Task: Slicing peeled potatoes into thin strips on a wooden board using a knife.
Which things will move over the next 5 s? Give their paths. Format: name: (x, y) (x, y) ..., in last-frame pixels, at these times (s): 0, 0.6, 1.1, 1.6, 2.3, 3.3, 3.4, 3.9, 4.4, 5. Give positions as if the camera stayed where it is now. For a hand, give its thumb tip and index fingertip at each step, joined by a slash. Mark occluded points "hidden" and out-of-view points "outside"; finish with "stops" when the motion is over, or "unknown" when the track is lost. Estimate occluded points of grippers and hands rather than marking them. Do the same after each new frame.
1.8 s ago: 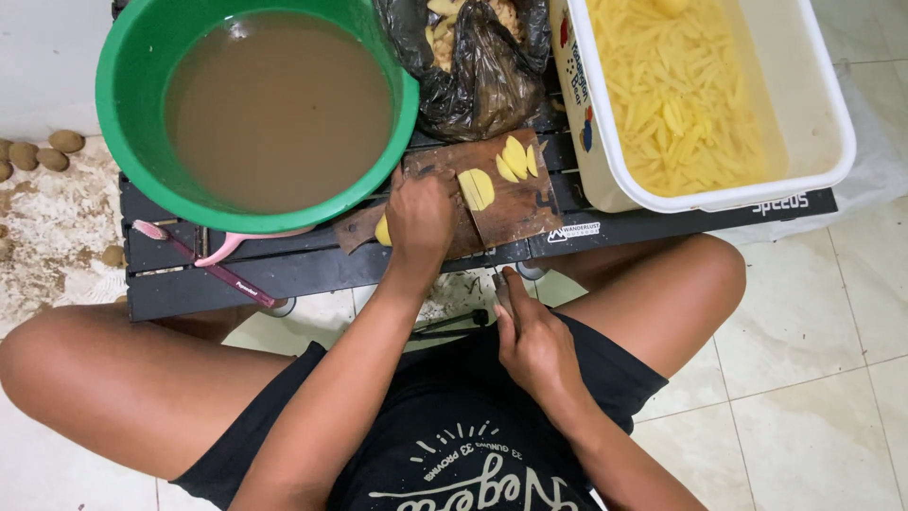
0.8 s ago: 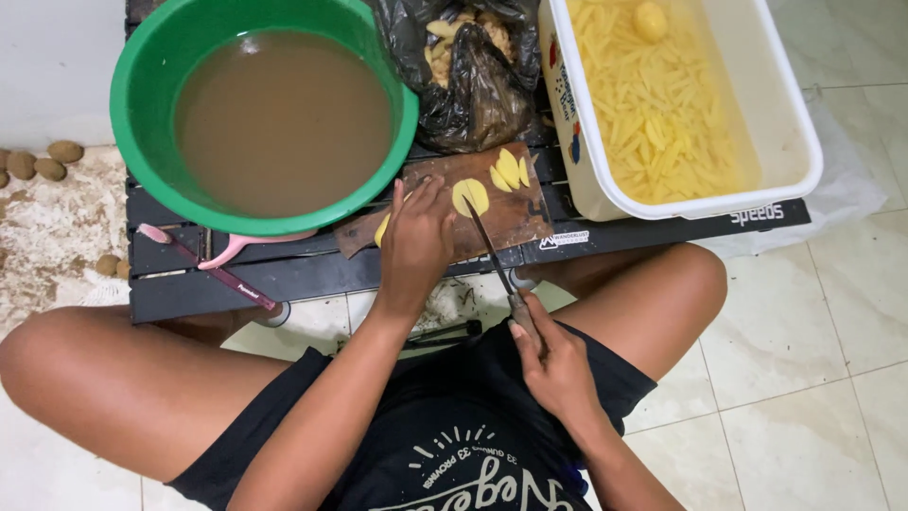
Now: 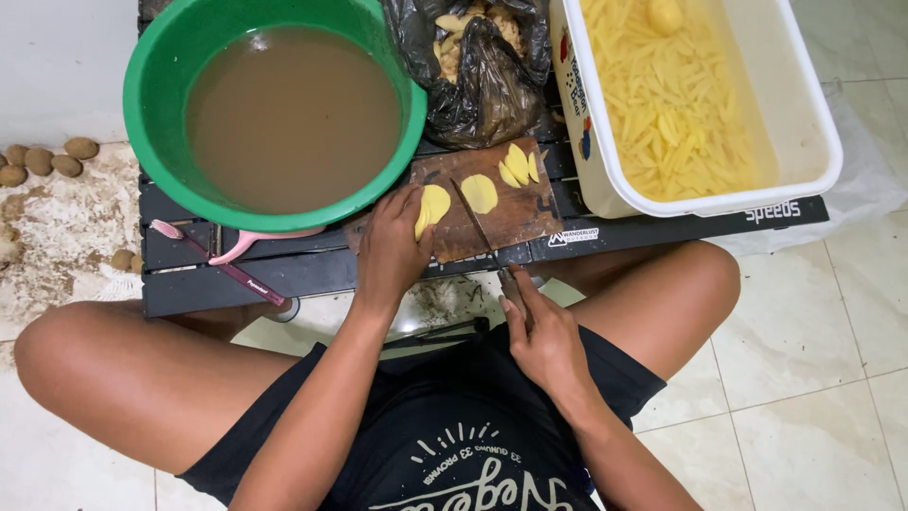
kitchen knife: (494, 255) (506, 257) (514, 257) (505, 252) (519, 256) (515, 247) (516, 252) (494, 260) stops
round potato slice: (480, 193) (494, 192) stops
potato slices cut into strips: (436, 203) (442, 205) (459, 196) (467, 196) (468, 202) (458, 204) (460, 205) (463, 205) stops
stack of potato slices: (423, 219) (429, 218) (394, 223) stops
left hand: (431, 233)/(422, 192) (438, 231)/(441, 181) (459, 217)/(449, 176) (468, 217)/(454, 187) (460, 206)/(466, 204) (474, 232)/(466, 200) (473, 230)/(466, 200) (468, 231)/(463, 197) stops
right hand: (504, 304)/(511, 268) (516, 304)/(526, 268) (525, 306)/(534, 269) (511, 302)/(524, 268) (525, 307)/(537, 273) (518, 298)/(531, 262) (517, 301)/(529, 265) (502, 309)/(511, 268) (497, 308)/(508, 267) (499, 300)/(509, 266)

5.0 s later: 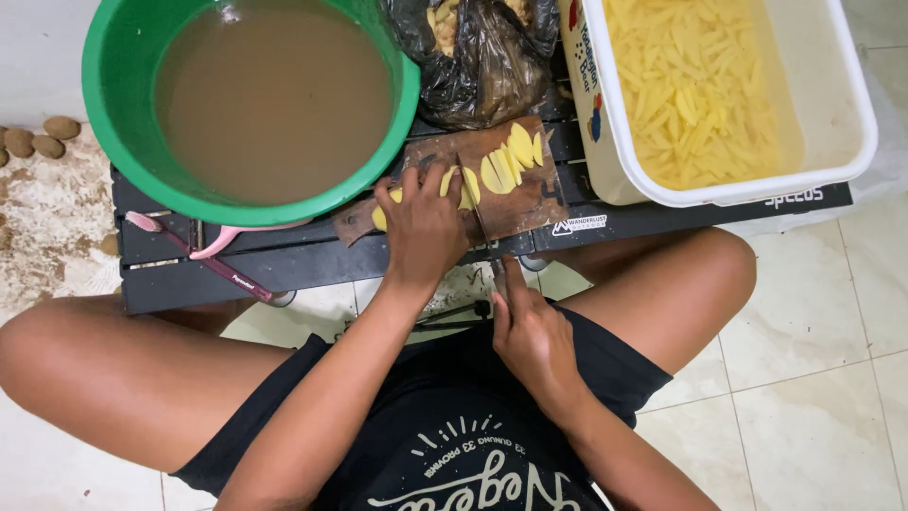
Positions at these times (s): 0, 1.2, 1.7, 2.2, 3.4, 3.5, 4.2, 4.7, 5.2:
kitchen knife: (488, 246) (520, 295) (488, 255) (485, 251) (489, 254) (493, 262) (531, 283) (482, 254) (481, 252)
right hand: (496, 295)/(508, 259) (543, 364)/(548, 315) (497, 306)/(505, 261) (494, 302)/(506, 263) (499, 306)/(506, 265) (500, 317)/(508, 274) (547, 350)/(554, 301) (492, 314)/(500, 268) (488, 305)/(498, 262)

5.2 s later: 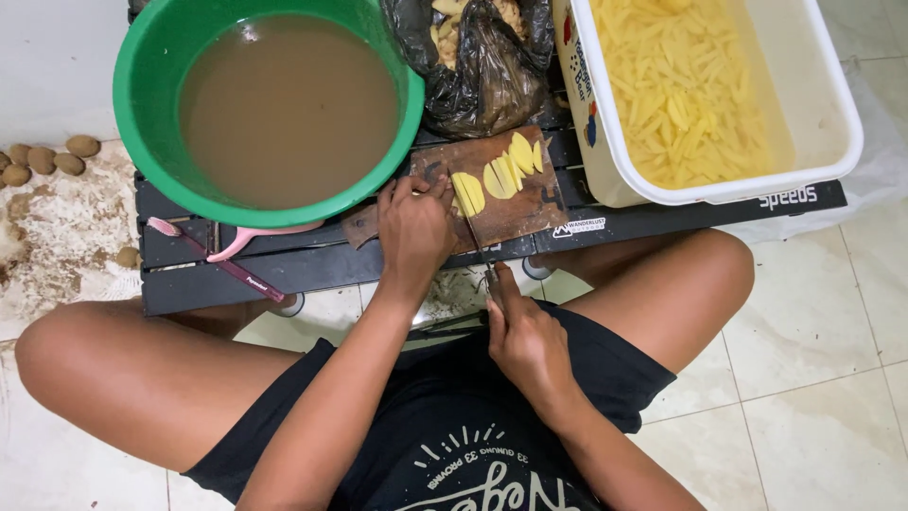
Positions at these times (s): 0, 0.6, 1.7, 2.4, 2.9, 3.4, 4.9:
kitchen knife: (481, 253) (488, 271) (475, 260) (474, 248) (479, 264) (515, 290) (505, 255)
left hand: (455, 212)/(455, 190) (450, 212)/(449, 191) (458, 213)/(452, 195) (457, 201)/(444, 187) (442, 210)/(440, 188) (438, 213)/(432, 190) (423, 239)/(416, 197)
right hand: (488, 303)/(498, 263) (501, 330)/(510, 286) (485, 309)/(494, 267) (481, 294)/(491, 256) (493, 326)/(503, 282) (532, 355)/(535, 308) (510, 294)/(520, 252)

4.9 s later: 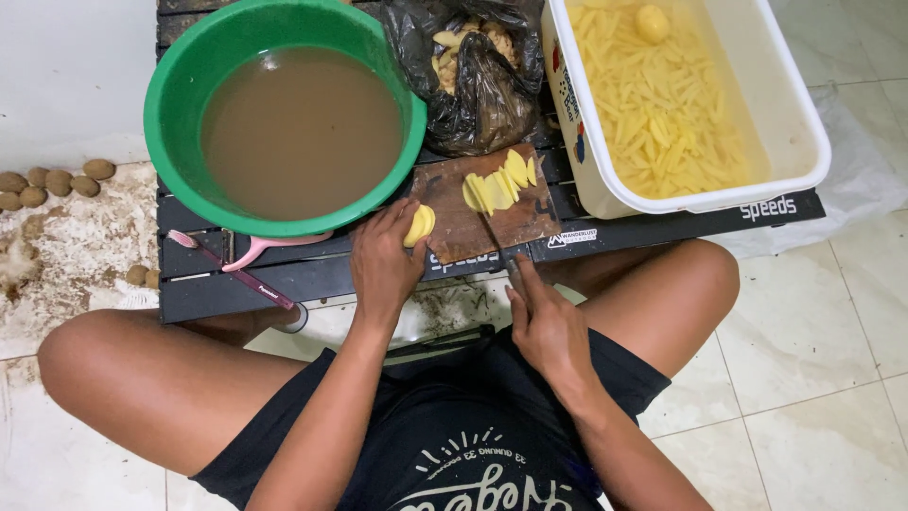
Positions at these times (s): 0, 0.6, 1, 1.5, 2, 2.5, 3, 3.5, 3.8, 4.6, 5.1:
kitchen knife: (502, 257) (490, 252) (506, 245) (495, 250) (494, 249) (501, 248) (498, 249) (497, 249) (498, 247) (509, 249) (500, 238)
potato slices cut into strips: (478, 193) (489, 190) (497, 188) stops
stack of potato slices: (420, 223) (420, 223) (419, 223) (438, 212) (436, 209) (437, 204) (426, 204) (415, 205) (408, 205) stops
left hand: (425, 244)/(419, 205) (426, 243)/(419, 205) (426, 244)/(421, 202) (444, 229)/(441, 189) (445, 230)/(442, 185) (445, 217)/(452, 180) (425, 204)/(422, 182) (434, 195)/(430, 180) (420, 233)/(396, 206) (473, 227)/(461, 198) (478, 227)/(462, 197)

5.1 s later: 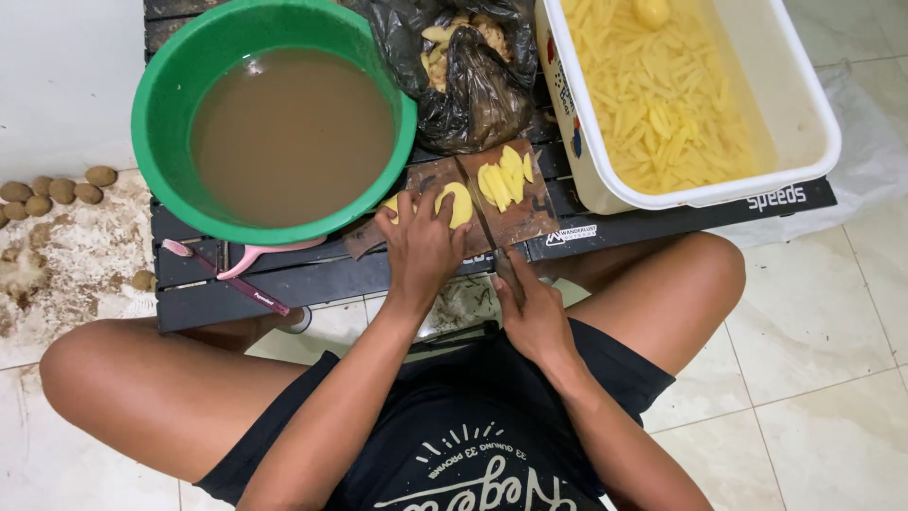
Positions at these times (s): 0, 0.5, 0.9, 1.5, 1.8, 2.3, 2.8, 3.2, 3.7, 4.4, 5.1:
kitchen knife: (492, 240) (487, 236) (487, 246) (481, 249) (483, 253) (481, 247) (494, 276) (514, 252) (481, 248) stops
left hand: (470, 228)/(453, 197) (465, 221)/(449, 190) (457, 218)/(446, 184) stops
right hand: (498, 282)/(509, 250) (491, 277)/(505, 246) (494, 291)/(505, 256) (488, 294)/(500, 261) (490, 293)/(502, 261) (485, 289)/(499, 257) (509, 337)/(524, 300) (524, 312)/(534, 274) (484, 290)/(495, 255) stops

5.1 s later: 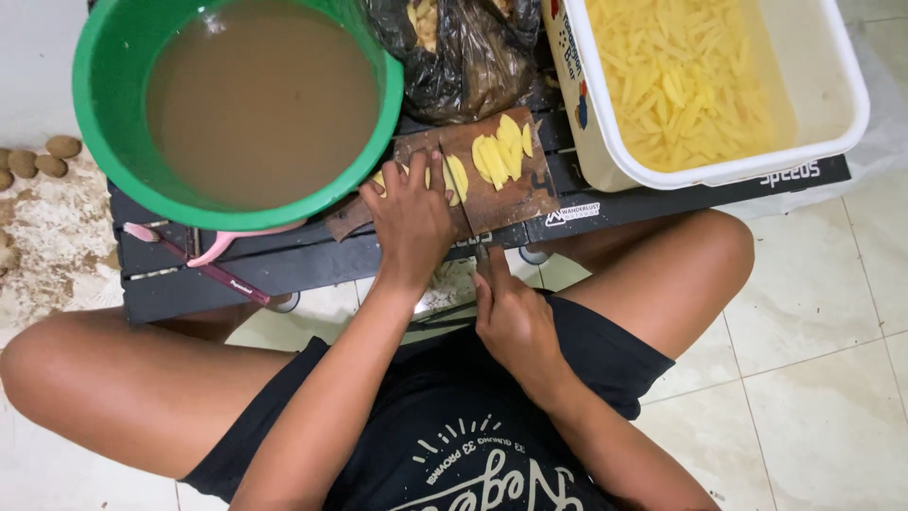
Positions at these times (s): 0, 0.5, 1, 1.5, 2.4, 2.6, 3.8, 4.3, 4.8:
kitchen knife: (474, 238) (481, 234) (471, 236) (473, 238) (469, 243) (466, 242) (494, 263) (486, 253) (484, 247)
right hand: (476, 282)/(491, 248) (487, 276)/(497, 246) (476, 284)/(486, 246) (479, 288)/(488, 249) (475, 287)/(489, 252) (469, 285)/(487, 247) (516, 333)/(522, 290) (501, 318)/(507, 280) (495, 305)/(503, 270)

